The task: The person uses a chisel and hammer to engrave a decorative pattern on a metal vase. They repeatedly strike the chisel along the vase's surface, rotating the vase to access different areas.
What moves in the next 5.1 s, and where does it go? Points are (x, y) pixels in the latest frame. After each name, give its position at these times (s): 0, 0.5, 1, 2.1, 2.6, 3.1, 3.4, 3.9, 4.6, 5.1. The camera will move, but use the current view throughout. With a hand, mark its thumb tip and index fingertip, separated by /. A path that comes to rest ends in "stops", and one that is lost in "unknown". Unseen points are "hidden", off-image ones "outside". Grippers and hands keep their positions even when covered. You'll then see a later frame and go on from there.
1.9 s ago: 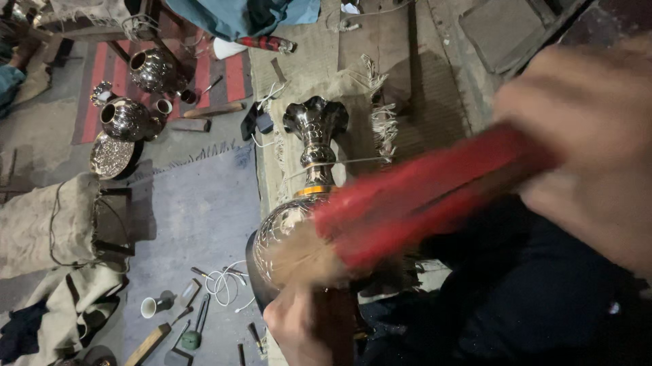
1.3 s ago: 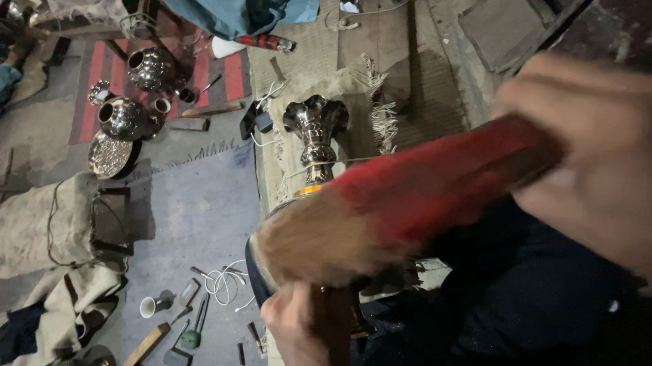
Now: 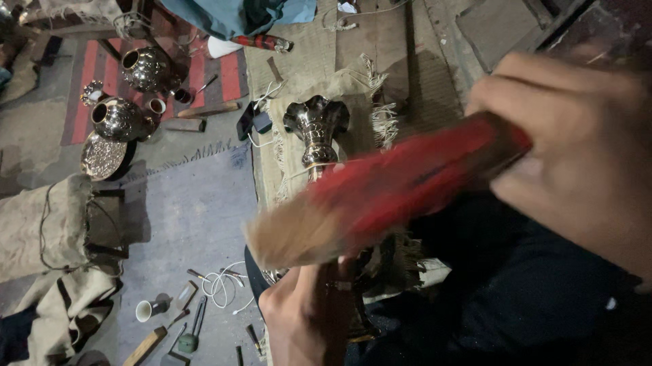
wooden mallet wrapped in red tape: (392, 190) (403, 165) (396, 188) (400, 184) (409, 184) (416, 161) (411, 184) (413, 175) (391, 195) (387, 201)
left hand: (343, 258)/(333, 239) (329, 253)/(310, 235) (338, 260)/(323, 235) (340, 256)/(328, 242) (344, 249)/(337, 238) (346, 245)/(335, 239) (347, 245)/(329, 231) (347, 248)/(332, 226) (347, 258)/(342, 239) (339, 280)/(339, 235)
right hand: (483, 157)/(477, 137) (484, 162)/(491, 136) (472, 164)/(495, 126) (490, 163)/(498, 123) (505, 146)/(499, 115) (514, 141)/(505, 119) (506, 153)/(498, 129) (505, 143)/(499, 131) (473, 151)/(471, 134) (465, 156)/(472, 156)

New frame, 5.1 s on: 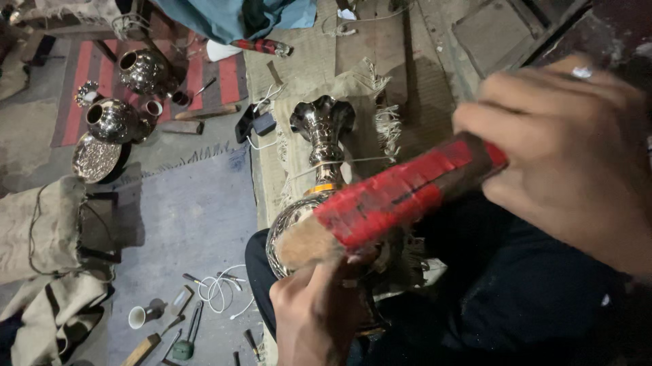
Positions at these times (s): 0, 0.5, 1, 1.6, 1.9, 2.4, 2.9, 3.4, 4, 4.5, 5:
wooden mallet wrapped in red tape: (392, 199) (400, 204) (410, 204) (405, 207) (440, 187) (416, 202) (427, 198) (461, 192) (513, 195) (609, 286) (540, 213)
engraving chisel: hidden hidden hidden hidden hidden hidden hidden (373, 248) (348, 251) (389, 217) (406, 236)
left hand: (344, 279)/(345, 233) (352, 286)/(355, 253) (351, 291)/(354, 254) (350, 288)/(358, 249) (346, 285)/(357, 245) (346, 286)/(359, 252) (342, 289)/(358, 249) (334, 277)/(360, 240) (338, 288)/(358, 234) (336, 253)/(382, 212) (345, 252)/(409, 220)
right hand: (468, 155)/(475, 155) (476, 160)/(480, 150) (472, 165)/(480, 157) (462, 181)/(475, 165) (472, 174)/(481, 160) (475, 174)/(483, 163) (481, 180)/(490, 165) (477, 195)/(486, 174) (556, 203)/(558, 175) (534, 263)/(557, 266) (513, 215)/(538, 205)

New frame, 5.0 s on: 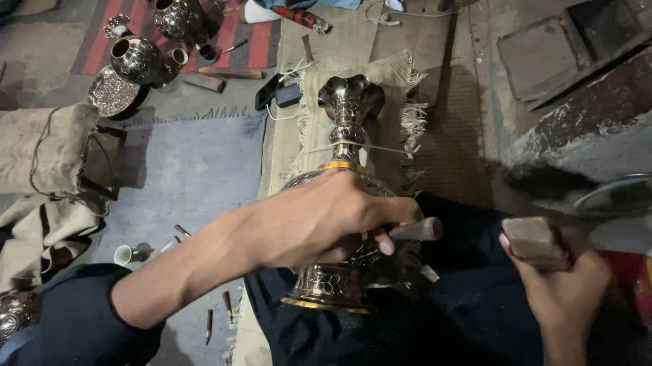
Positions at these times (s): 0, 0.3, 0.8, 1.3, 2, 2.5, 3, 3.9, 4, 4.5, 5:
wooden mallet wrapped in red tape: (537, 244) (590, 225) (487, 224) (591, 237) (588, 247) (583, 259) (511, 256) (586, 285) (542, 268) (588, 296) (534, 283)
engraving chisel: (405, 233) (408, 234) (405, 237) (409, 240) (407, 242) (404, 246) (406, 249) (409, 252) stops
left hand: (342, 235)/(412, 218) (351, 244)/(427, 210) (345, 243)/(418, 215) (347, 239)/(432, 224) (349, 234)/(431, 231) (349, 236)/(428, 239) (357, 240)/(431, 242) (365, 242)/(439, 247) (367, 243)/(438, 253) (366, 247)/(435, 256) (378, 254)/(446, 256)
right hand: (510, 240)/(537, 236) (502, 212)/(524, 211) (498, 213)/(509, 213) (488, 222)/(512, 228) (487, 228)/(508, 234) (488, 227)/(508, 238) (488, 231)/(506, 234) (495, 243)/(514, 246) (499, 244)/(521, 253) (499, 244)/(516, 259) (498, 241)/(514, 256)

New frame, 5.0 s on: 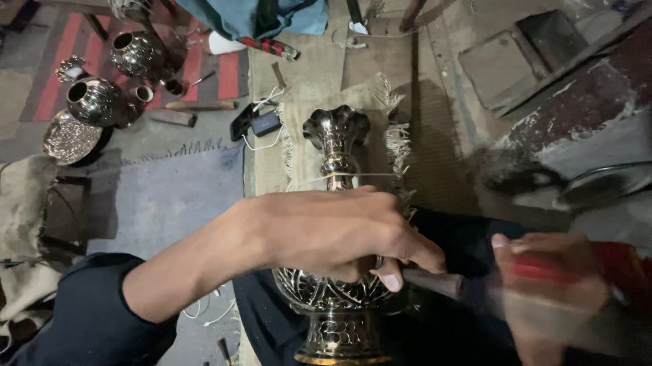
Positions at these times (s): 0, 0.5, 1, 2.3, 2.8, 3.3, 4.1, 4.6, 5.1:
wooden mallet wrapped in red tape: (535, 285) (604, 292) (502, 281) (595, 286) (587, 296) (526, 284) (587, 298) (604, 309) (625, 286)
engraving chisel: (420, 279) (422, 279) (418, 277) (419, 277) (417, 279) (420, 277) (416, 275) (409, 276) (156, 198)
left hand: (386, 282)/(455, 277) (378, 286)/(448, 279) (368, 275)/(449, 274) (389, 282)/(446, 284) (377, 277)/(447, 280) (386, 280)/(443, 284) (374, 276)/(435, 279) (361, 260)/(429, 269) (181, 202)/(176, 190)
right hand: (493, 247)/(512, 261) (493, 245)/(524, 257) (487, 261)/(509, 253) (493, 248)/(520, 259) (495, 249)/(518, 261) (490, 261)/(509, 261) (494, 248)/(517, 257) (499, 245)/(527, 259) (546, 286)/(549, 283)

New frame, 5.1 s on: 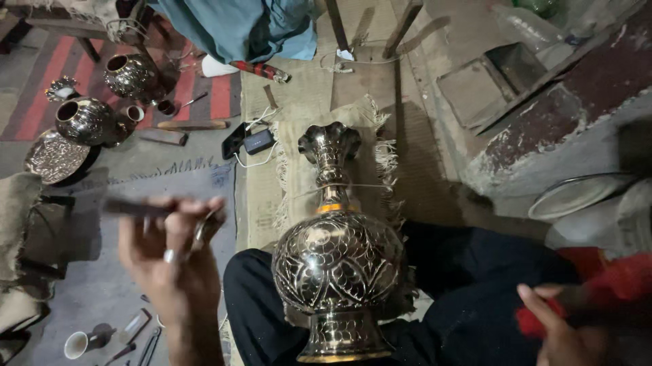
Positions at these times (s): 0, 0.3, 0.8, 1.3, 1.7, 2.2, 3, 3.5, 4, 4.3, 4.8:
wooden mallet wrapped in red tape: (601, 293) (624, 340) (623, 325) (613, 344) (611, 341) (616, 323) (546, 320) (502, 287) (467, 244) (473, 228) (500, 215)
engraving chisel: (153, 210) (176, 286) (181, 293) (179, 259) hidden hidden (285, 205) (398, 224) (400, 239) (401, 240) (405, 243)
engraved metal vase with fluted rim: (337, 234) (337, 234) (337, 234) (337, 234) (326, 201) (329, 205) (324, 233) stops
left hand: (178, 214)/(173, 204) (188, 280)/(187, 276) (200, 288)/(192, 283) (198, 256)/(194, 253) (292, 206)/(306, 206) (301, 194)/(309, 195) (312, 200)/(326, 168) (365, 242)/(392, 242) (371, 241)/(392, 240) (357, 244)/(384, 248) (370, 253)/(378, 256)
right hand: (530, 296)/(532, 293) (555, 330)/(550, 311) (548, 317)/(546, 293) (542, 322)/(536, 303) (540, 329)/(532, 302) (503, 324)/(515, 298) (500, 297)/(504, 290) (478, 304)/(491, 303) (466, 263)/(489, 232) (472, 254)/(492, 214) (462, 248)/(477, 227)

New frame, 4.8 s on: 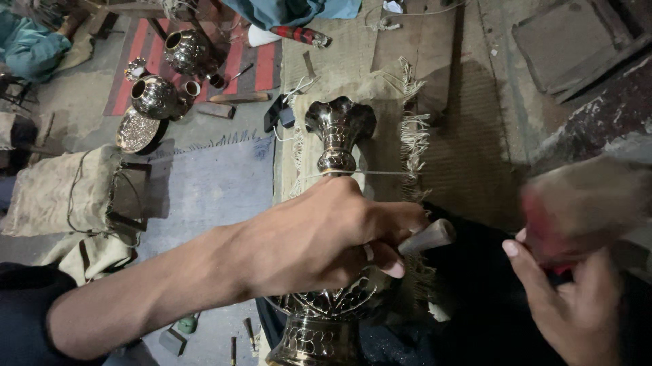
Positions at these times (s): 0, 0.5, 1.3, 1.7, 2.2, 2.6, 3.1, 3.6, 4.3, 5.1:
wooden mallet wrapped in red tape: (576, 211) (571, 210) (555, 214) (487, 238) (490, 241) (578, 235) (580, 241) (588, 256) (583, 264) (603, 294)
engraving chisel: (418, 242) (416, 241) (411, 242) (411, 246) (411, 246) (412, 249) (414, 253) (415, 258) (415, 263) (413, 266)
left hand: (376, 248)/(384, 253) (382, 250)/(394, 251) (366, 237)/(394, 251) (365, 234)/(409, 241) (357, 230)/(413, 240) (355, 227)/(414, 239) (340, 233)/(424, 251) (359, 253)/(429, 259) (372, 271)/(425, 270) (362, 260)/(424, 264)
right hand: (515, 247)/(540, 223) (504, 252)/(531, 230) (490, 256)/(510, 242) (506, 268)/(524, 232) (504, 265)/(524, 234) (492, 262)/(511, 253) (498, 261)/(520, 247) (502, 264)/(518, 261) (505, 261)/(521, 254) (519, 267)/(550, 250)

